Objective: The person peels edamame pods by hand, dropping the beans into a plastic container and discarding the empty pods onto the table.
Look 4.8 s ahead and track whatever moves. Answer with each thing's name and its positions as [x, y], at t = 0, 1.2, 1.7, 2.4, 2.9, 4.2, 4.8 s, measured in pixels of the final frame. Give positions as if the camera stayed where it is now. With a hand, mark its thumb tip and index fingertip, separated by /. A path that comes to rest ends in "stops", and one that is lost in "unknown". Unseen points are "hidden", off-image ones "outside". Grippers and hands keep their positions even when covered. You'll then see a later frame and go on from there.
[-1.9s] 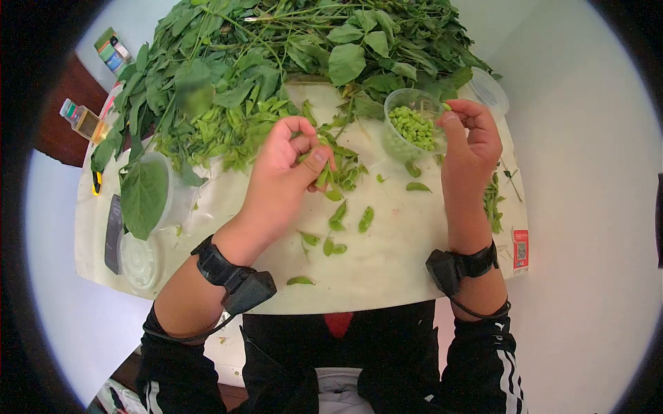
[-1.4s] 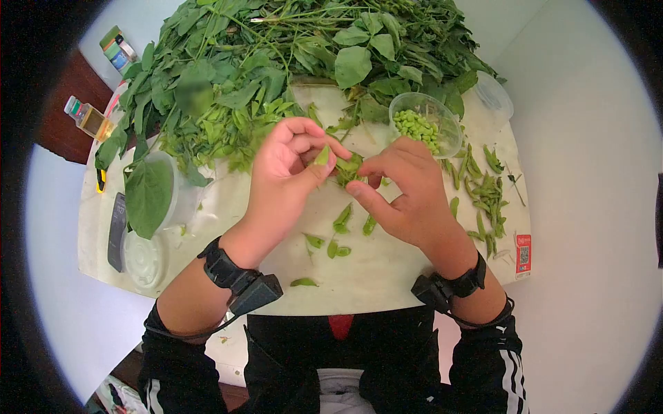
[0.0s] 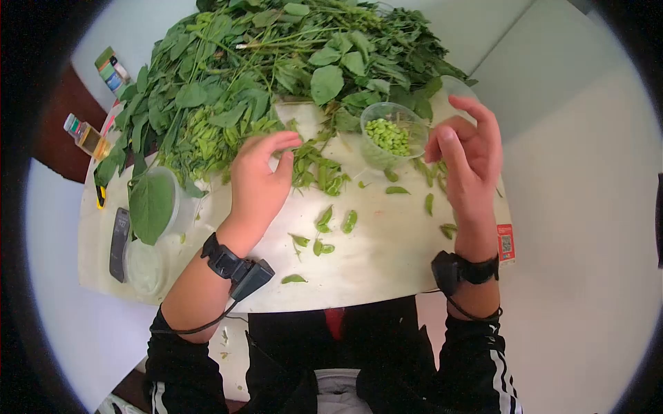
green edamame pod: hidden hidden hidden hidden hidden [322, 170] [333, 184]
left hand: [286, 155]/[293, 136] [324, 175]/[313, 155] [322, 181]/[325, 152] [312, 171]/[309, 138] [334, 204]/[344, 192] [318, 176]/[320, 161] [328, 175]/[329, 177]
right hand: [441, 130]/[450, 99] [416, 216]/[421, 197] [337, 179]/[340, 175] [367, 179]/[360, 158] [447, 198]/[464, 169] [329, 197]/[332, 192] [338, 195]/[341, 185]

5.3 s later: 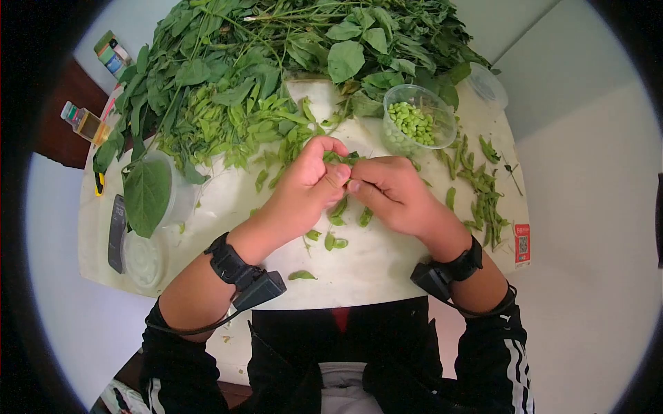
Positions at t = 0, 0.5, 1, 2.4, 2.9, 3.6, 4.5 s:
green edamame pod: [346, 178] [354, 181] [346, 182] [339, 164] [342, 176] [342, 157] [351, 174]
left hand: [345, 165]/[348, 156] [356, 185]/[349, 162] [339, 181]/[343, 161] [336, 188]/[340, 157] [336, 183]/[341, 151] [341, 168]/[334, 145] [347, 173]/[334, 143]
right hand: [353, 187]/[356, 184] [360, 194]/[362, 202] [353, 197]/[358, 194] [347, 198]/[341, 178] [353, 182]/[357, 176] [353, 175]/[356, 168] [360, 170]/[359, 173]

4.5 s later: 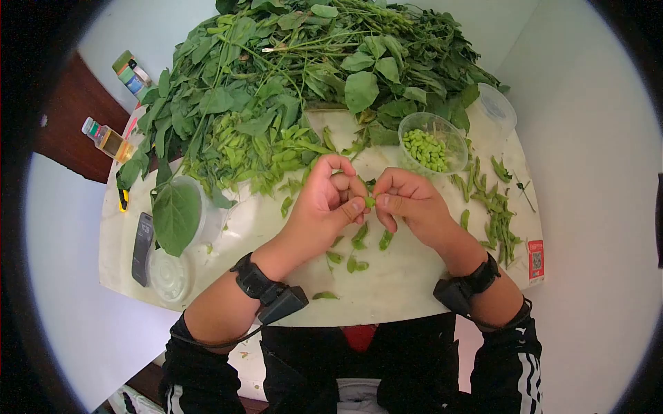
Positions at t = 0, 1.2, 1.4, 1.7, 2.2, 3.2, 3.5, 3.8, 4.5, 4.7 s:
green edamame pod: [370, 202] [384, 196] [380, 206] [380, 208] [374, 210] [376, 202] [374, 201] [367, 200] stops
left hand: [367, 202]/[354, 173] [371, 204]/[361, 179] [373, 213]/[368, 189] [369, 217]/[370, 190] [363, 215]/[362, 184] [370, 210]/[369, 215] [365, 206]/[369, 216] [362, 203]/[367, 219] [358, 213]/[347, 223] [349, 195]/[342, 207]
right hand: [378, 199]/[377, 201] [385, 201]/[388, 196] [378, 214]/[381, 206] [375, 216]/[378, 211] [376, 213]/[374, 214] [377, 208]/[379, 200] [378, 206]/[379, 201] [382, 206]/[371, 189] [373, 207]/[367, 199] [397, 199]/[393, 189]

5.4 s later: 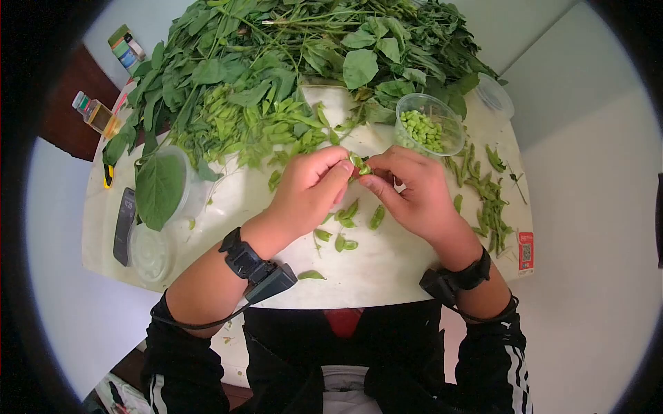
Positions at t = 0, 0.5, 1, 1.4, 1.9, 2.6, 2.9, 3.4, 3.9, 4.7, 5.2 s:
green edamame pod: [359, 165] [349, 169] [350, 174] [362, 169] [368, 177] [375, 194] [378, 190] [371, 209] [374, 210] [359, 169] [364, 179]
left hand: [349, 166]/[349, 180] [359, 175]/[358, 154] [347, 180]/[358, 172] [349, 157]/[347, 159] [360, 175]/[353, 183] [370, 191]/[360, 207] [377, 198]/[355, 206] [366, 225]/[348, 217] [364, 223]/[345, 221] [355, 170]/[344, 203] [361, 174]/[347, 211]
right hand: [368, 182]/[370, 167] [364, 184]/[359, 164] [367, 184]/[366, 176] [371, 180]/[368, 162] [369, 184]/[366, 182] [372, 203]/[384, 201] [376, 195]/[395, 196] [375, 215]/[392, 209] [377, 218]/[393, 213] [368, 189]/[373, 182] [373, 189]/[372, 179]

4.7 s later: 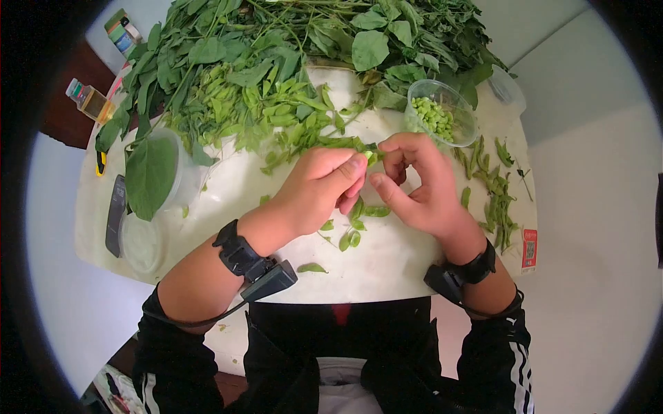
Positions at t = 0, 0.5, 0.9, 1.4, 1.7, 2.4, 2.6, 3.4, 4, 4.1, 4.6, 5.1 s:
green edamame pod: [369, 156] [373, 167] [375, 159] [377, 164] [375, 160] [459, 115] [477, 127] [516, 157] hidden hidden hidden hidden
green edamame pod: hidden hidden hidden hidden hidden [355, 142] hidden hidden [381, 170] [377, 164] [378, 183] [369, 195]
left hand: [364, 156]/[350, 193] [371, 161]/[353, 201] [371, 157]/[349, 195] [370, 154]/[355, 193] [367, 150]/[352, 192] [355, 145]/[359, 146] [348, 143]/[347, 119] [359, 165]/[361, 132] [380, 181]/[376, 160] [374, 174]/[371, 152] [371, 177]/[370, 158] [376, 177]/[372, 167]
right hand: [377, 177]/[384, 170] [383, 178]/[383, 168] [388, 174]/[395, 164] [392, 174]/[405, 165] [384, 174]/[395, 166] [457, 120]/[463, 116] [473, 117]/[480, 109] [525, 159]/[525, 147] [394, 163]/[408, 164] [384, 164]/[388, 166] [373, 195]/[383, 189] [384, 196]/[388, 189]

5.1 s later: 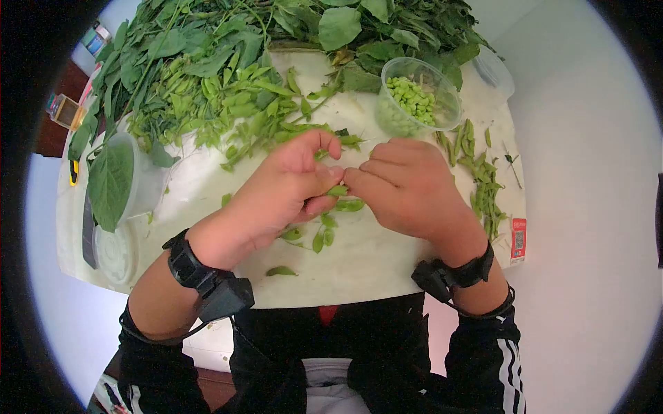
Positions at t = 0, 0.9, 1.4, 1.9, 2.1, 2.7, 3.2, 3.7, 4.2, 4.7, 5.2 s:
green edamame pod: [337, 190] [358, 190] [327, 160] [323, 178] [325, 186] [327, 191] [328, 183] [321, 155] [326, 160] [328, 172] [326, 170]
left hand: [343, 169]/[340, 158] [350, 183]/[353, 159] [336, 171]/[333, 131] [325, 181]/[342, 137] [325, 187]/[349, 148] [325, 190]/[344, 157] [329, 182]/[350, 146] [325, 160]/[328, 119] [333, 166]/[332, 120] [329, 170]/[341, 99] [326, 173]/[345, 106]
right hand: [354, 190]/[359, 182] [359, 188]/[360, 192] [349, 168]/[350, 157] [346, 181]/[343, 174] [348, 189]/[348, 185] [348, 185]/[355, 183] [351, 171]/[357, 161] [353, 152]/[359, 141] [347, 167]/[347, 157] [357, 154]/[349, 152] [347, 166]/[338, 162]

